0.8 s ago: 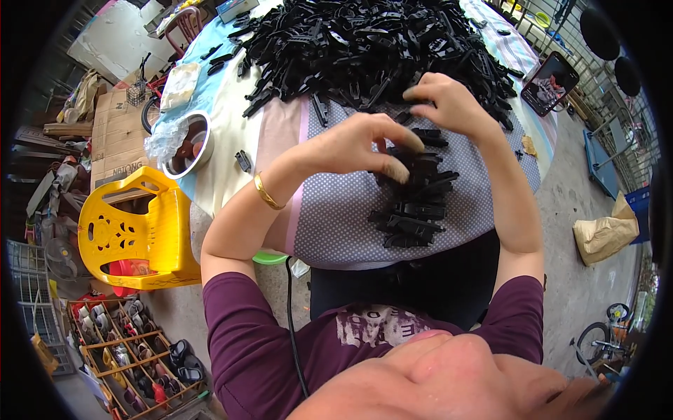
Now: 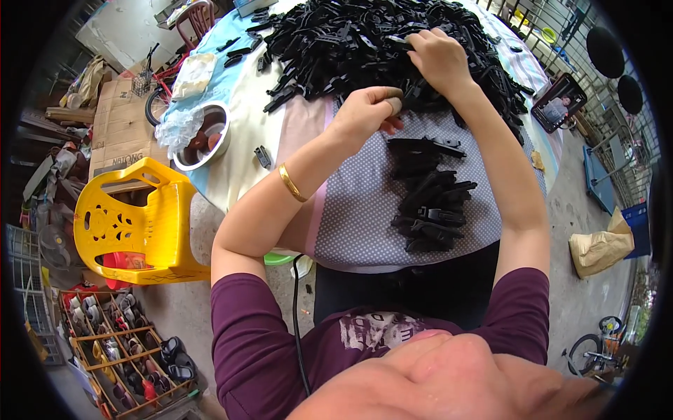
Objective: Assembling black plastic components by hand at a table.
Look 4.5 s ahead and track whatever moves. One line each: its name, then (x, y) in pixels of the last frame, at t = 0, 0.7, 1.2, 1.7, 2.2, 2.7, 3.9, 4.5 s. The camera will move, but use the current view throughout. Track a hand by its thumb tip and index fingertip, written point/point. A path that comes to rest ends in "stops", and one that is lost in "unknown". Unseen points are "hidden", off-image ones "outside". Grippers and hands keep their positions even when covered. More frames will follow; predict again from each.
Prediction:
black plastic clip: hidden (412, 105) (407, 107) (425, 170) (428, 177) (428, 177) (428, 177) hidden
black plastic clip: hidden hidden hidden hidden (397, 117) (392, 96) (394, 87) (430, 166)
left hand: (399, 102)/(403, 96) (404, 106)/(408, 96) (407, 120)/(414, 90) (427, 194)/(446, 174) (385, 129)/(396, 109) (393, 105)/(388, 93) (383, 95)/(385, 84) (417, 180)/(433, 156)
right hand: (411, 51)/(409, 39) (417, 114)/(414, 99) (416, 128)/(413, 103) (419, 96)/(402, 83) (401, 96)/(393, 86) (416, 84)/(413, 63) (402, 92)/(407, 62) (410, 75)/(401, 71)

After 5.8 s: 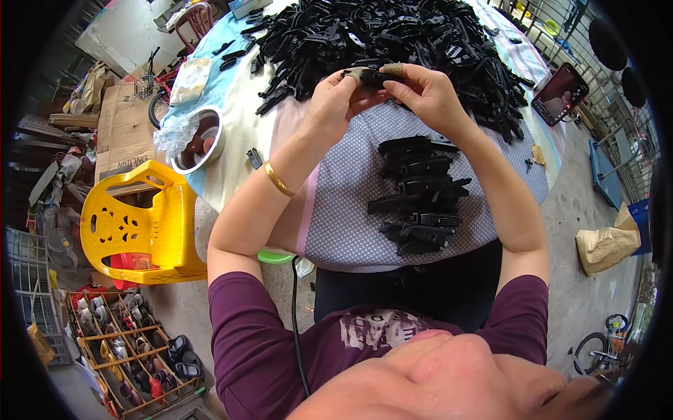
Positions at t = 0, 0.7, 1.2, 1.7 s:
black plastic clip: (373, 78) (381, 83) (427, 163) (417, 169)
left hand: (355, 73)/(371, 72) (381, 86)/(385, 73) (423, 188)/(440, 155) (412, 111)/(410, 102)
right hand: (385, 87)/(379, 72) (386, 95)/(382, 74) (446, 39)/(465, 31) (428, 52)/(434, 44)

